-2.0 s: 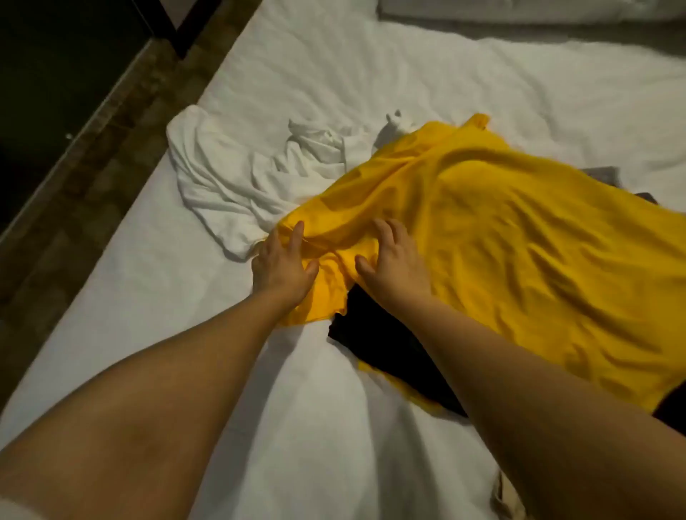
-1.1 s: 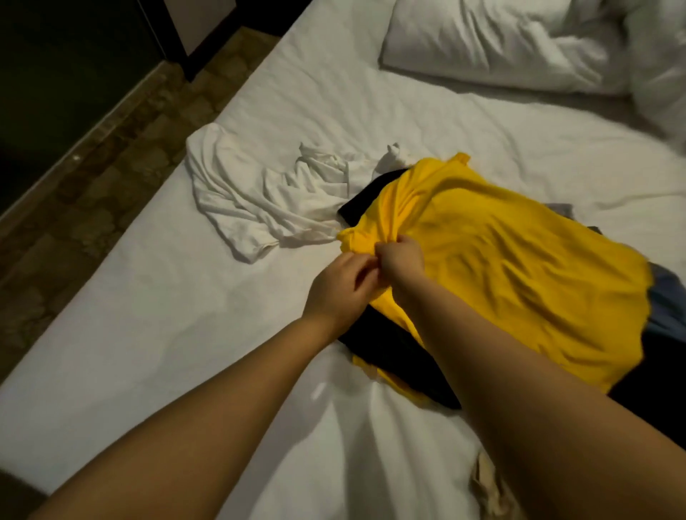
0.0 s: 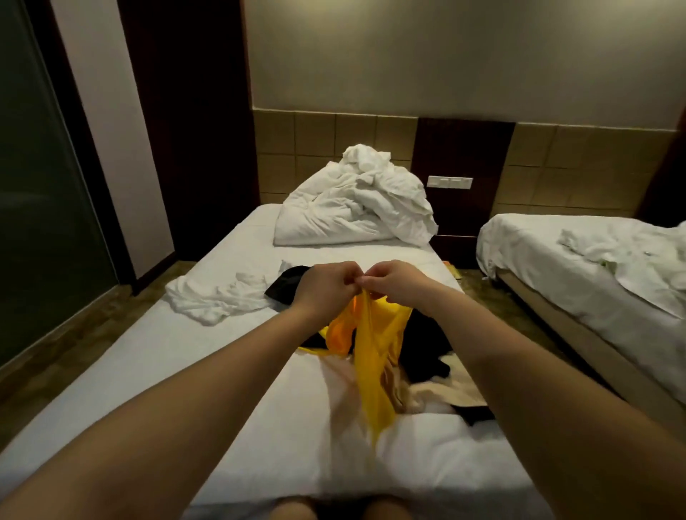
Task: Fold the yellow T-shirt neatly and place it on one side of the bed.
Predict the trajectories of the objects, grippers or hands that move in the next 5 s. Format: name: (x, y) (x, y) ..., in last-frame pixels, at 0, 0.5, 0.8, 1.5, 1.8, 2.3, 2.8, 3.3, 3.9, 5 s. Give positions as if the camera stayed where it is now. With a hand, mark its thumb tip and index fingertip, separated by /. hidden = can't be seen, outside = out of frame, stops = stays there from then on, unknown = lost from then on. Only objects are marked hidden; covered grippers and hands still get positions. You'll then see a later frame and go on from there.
yellow T-shirt: (377, 341) (367, 307) (367, 284) (397, 287) (416, 307) (418, 306) (411, 303) (398, 269) (394, 270) (369, 239)
left hand: (360, 277)/(363, 277) (352, 225)/(381, 200) (373, 197)/(358, 152) (359, 259)/(359, 261) (407, 267)/(407, 257) (405, 262)/(406, 260) (360, 243)/(360, 250) (315, 150)/(316, 153) (311, 112)/(313, 114) (319, 73)/(306, 87)
right hand: (354, 279)/(359, 287) (363, 216)/(370, 201) (383, 140)/(367, 139) (440, 129)/(427, 127) (441, 174)/(431, 173) (455, 180)/(450, 178) (494, 167)/(493, 167) (495, 129)/(488, 132) (515, 103)/(497, 118) (442, 97)/(447, 117)

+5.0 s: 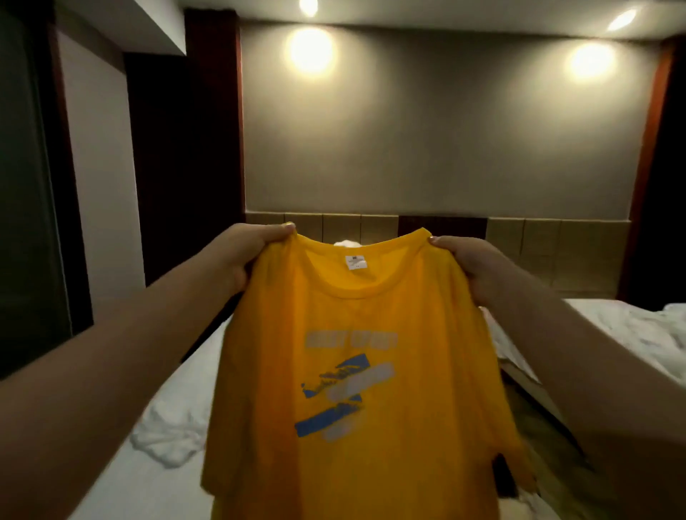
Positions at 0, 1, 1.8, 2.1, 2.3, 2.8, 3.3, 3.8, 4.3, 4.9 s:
yellow T-shirt: (359, 397) outside (337, 381) (361, 338) (371, 341) (402, 355) (400, 379) (408, 391) (417, 389) (438, 399)
left hand: (300, 229)/(287, 237) (348, 375)/(351, 391) (354, 227)/(359, 222) (335, 209)/(337, 206) (338, 237)/(338, 244) (375, 301)/(370, 286) (378, 314)/(381, 302) (373, 336)/(375, 338) (364, 334)/(367, 345) (400, 405)/(402, 408)
right hand: (423, 242)/(430, 255) (348, 400)/(332, 375) (358, 237)/(358, 241) (353, 161)/(356, 173) (358, 160)/(364, 173) (392, 177)/(398, 183) (399, 213)/(400, 218) (429, 215)/(433, 220) (436, 206)/(446, 211) (443, 218)/(451, 224)

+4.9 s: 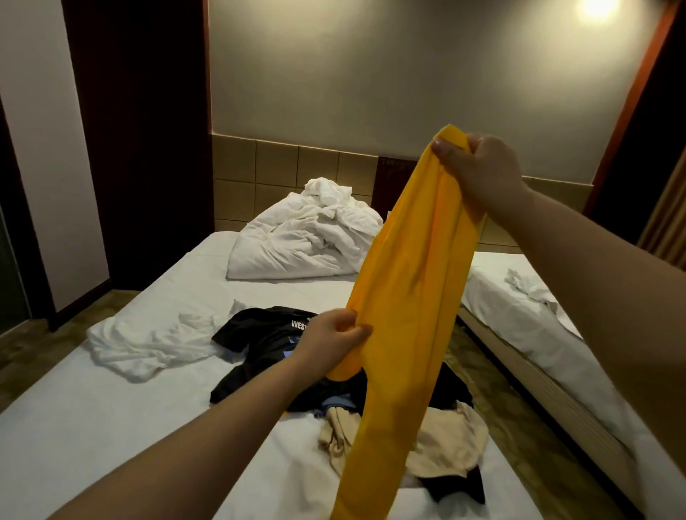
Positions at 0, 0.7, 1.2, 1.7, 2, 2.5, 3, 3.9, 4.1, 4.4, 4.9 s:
yellow T-shirt: (407, 316) (402, 296) (366, 312) (354, 291) (366, 271) (342, 292) (314, 235) outside outside outside outside
left hand: (371, 321)/(371, 325) (274, 227)/(280, 242) (225, 246)/(230, 246) (226, 174)/(228, 179) (189, 129)/(183, 141) (198, 186)/(197, 190) (237, 153)/(236, 158) outside outside outside outside
right hand: (438, 133)/(443, 144) (484, 137)/(480, 159) (406, 150)/(407, 154) (464, 93)/(459, 100) (469, 38)/(464, 49) (403, 176)/(409, 169) (368, 135)/(370, 138) outside outside outside outside

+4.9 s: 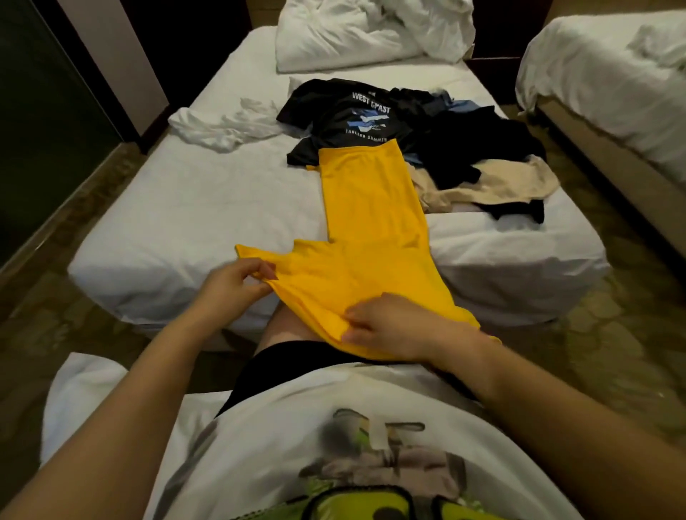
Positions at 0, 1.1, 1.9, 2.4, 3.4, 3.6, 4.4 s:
yellow T-shirt: (370, 255) (380, 249) (375, 227) (367, 260) (368, 228) (367, 225) (363, 219)
left hand: (281, 281)/(278, 282) (357, 362)/(388, 314) (324, 268)/(333, 282) (317, 303)/(337, 310) (331, 190)/(315, 197) (332, 205)/(319, 203) (335, 261)/(317, 247)
right hand: (343, 335)/(349, 324) (389, 340)/(379, 329) (460, 258)/(446, 249) (417, 277)/(417, 285) (394, 182)/(402, 184) (400, 176)/(397, 179) (396, 241)/(415, 235)

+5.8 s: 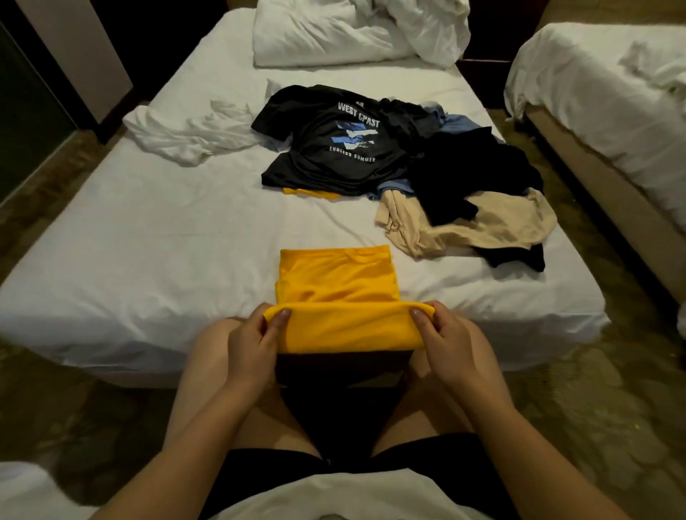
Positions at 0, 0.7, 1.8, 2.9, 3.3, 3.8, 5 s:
yellow T-shirt: (343, 302) (336, 287) (318, 240) (327, 252) (326, 235) (325, 233) (527, 247)
beige garment: (477, 225) (477, 225) (477, 225) (474, 218) (434, 158) (320, 174) (320, 174)
plain black garment: (472, 169) (472, 169) (472, 169) (472, 169) (484, 156) (432, 158) (432, 158)
left hand: (283, 308)/(284, 321) (288, 250)/(285, 268) (293, 232)/(281, 219) (299, 233)/(288, 217) (305, 217)/(297, 199) (320, 201)/(310, 175) (501, 244)/(478, 209)
right hand: (413, 310)/(413, 321) (379, 247)/(390, 256) (341, 219)/(352, 207) (433, 217)/(435, 213) (384, 119)/(379, 111) (345, 222)/(363, 209) (571, 238)/(572, 239)

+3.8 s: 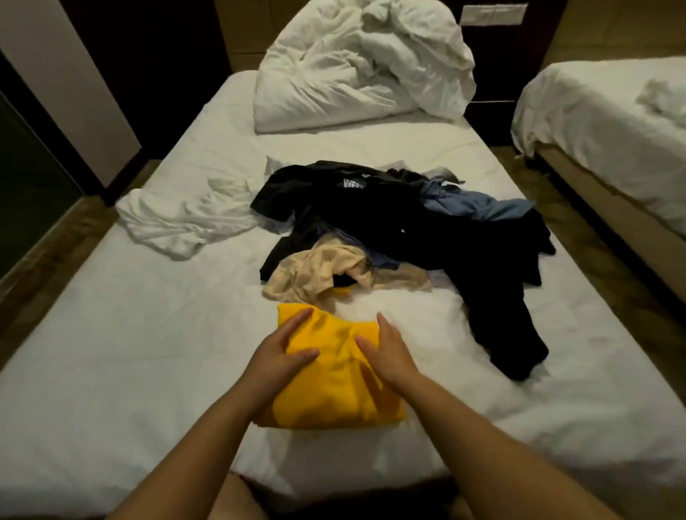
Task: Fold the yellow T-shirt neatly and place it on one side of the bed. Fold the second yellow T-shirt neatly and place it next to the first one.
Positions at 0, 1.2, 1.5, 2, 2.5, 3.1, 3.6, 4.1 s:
yellow T-shirt: (332, 372) (589, 369) (550, 371) (575, 366) stops
plain black garment: (450, 244) (450, 244) (450, 244) (450, 244) (402, 261) (380, 87) (269, 195) (269, 195)
left hand: (324, 344)/(311, 302) (553, 363)/(516, 310) (483, 308)/(453, 291) (454, 275)/(456, 267) (399, 248)/(411, 248) (288, 250)/(290, 236) (271, 256)/(257, 242) (302, 291)/(290, 272)
right hand: (356, 336)/(377, 312) (641, 349)/(640, 346) (618, 348)/(628, 340) (490, 283)/(496, 281) (434, 230)/(409, 249) (383, 29)/outside (345, 209)/(345, 199) (334, 309)/(332, 299)

